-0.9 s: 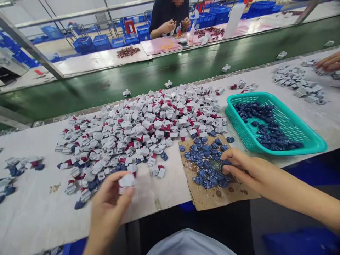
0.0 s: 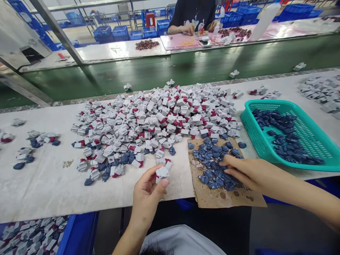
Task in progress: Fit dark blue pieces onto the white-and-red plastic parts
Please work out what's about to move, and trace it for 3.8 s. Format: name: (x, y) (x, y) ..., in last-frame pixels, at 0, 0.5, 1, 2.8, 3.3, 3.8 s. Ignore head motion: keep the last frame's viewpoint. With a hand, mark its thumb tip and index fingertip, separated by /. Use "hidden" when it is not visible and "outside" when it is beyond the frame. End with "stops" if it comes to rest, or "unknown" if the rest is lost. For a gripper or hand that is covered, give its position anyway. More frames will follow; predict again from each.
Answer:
white-and-red plastic part: (163, 172) (193, 181) (197, 187) hidden hidden hidden
dark blue plastic piece: (223, 165) (223, 173) (210, 188) hidden hidden hidden
white-and-red plastic part: hidden hidden hidden (83, 92) (83, 84) (124, 157)
left hand: (170, 178)/(166, 168) (200, 187)/(193, 175) (209, 194)/(194, 181) (89, 93)/(83, 85) (88, 85)/(86, 87) (142, 157)/(131, 156)
right hand: (225, 170)/(234, 175) (225, 178)/(221, 172) (214, 195)/(210, 195) unknown

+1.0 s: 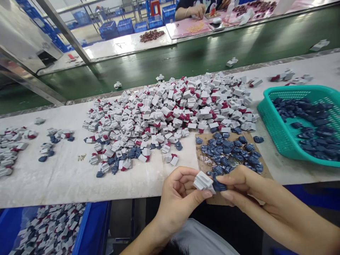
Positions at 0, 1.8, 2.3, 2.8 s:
white-and-red plastic part: hidden (91, 89) (91, 82) (130, 151)
left hand: (217, 190)/(201, 177) (97, 90)/(91, 83) (95, 82)/(94, 84) (148, 151)/(137, 150)

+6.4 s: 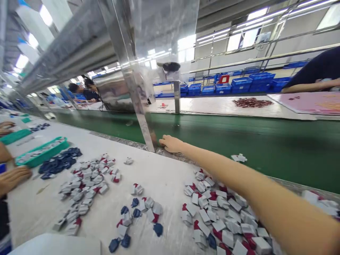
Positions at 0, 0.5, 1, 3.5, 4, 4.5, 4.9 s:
white glue bottle with blue nozzle: (56, 247) (56, 247) hidden hidden outside stops
white-and-red plastic part: hidden hidden hidden outside (268, 162) hidden hidden
right hand: (166, 151)/(165, 146) (275, 160)/(272, 161) outside/(316, 212) unknown

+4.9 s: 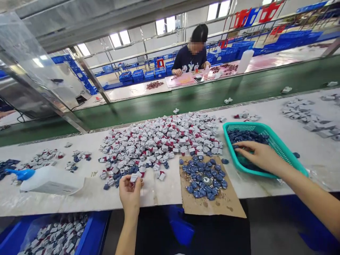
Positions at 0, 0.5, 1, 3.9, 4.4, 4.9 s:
white-and-red plastic part: (135, 177) (149, 194) (163, 195) hidden hidden hidden
white-and-red plastic part: hidden hidden hidden (134, 119) (154, 172) (160, 175)
left hand: (139, 178)/(132, 179) (152, 193)/(151, 185) (161, 197)/(163, 188) (140, 121)/(137, 119) (162, 173)/(161, 166) (165, 177)/(165, 169)
right hand: (237, 150)/(234, 149) (208, 183)/(205, 182) (208, 182)/(207, 184) unknown

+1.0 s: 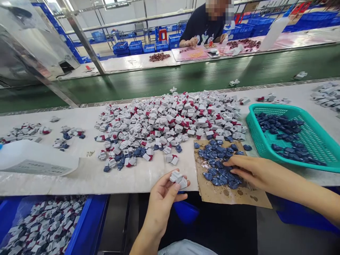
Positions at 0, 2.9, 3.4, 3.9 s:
white-and-red plastic part: hidden (139, 86) (169, 152) (174, 157)
left hand: (181, 183)/(177, 171) (148, 90)/(142, 89) (182, 155)/(176, 147) (182, 159)/(179, 150)

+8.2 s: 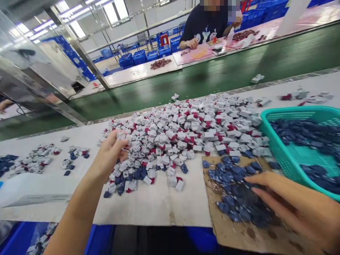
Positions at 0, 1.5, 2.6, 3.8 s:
white-and-red plastic part: (122, 136) (204, 242) hidden hidden
left hand: (131, 136)/(127, 138) outside/(212, 244) unknown

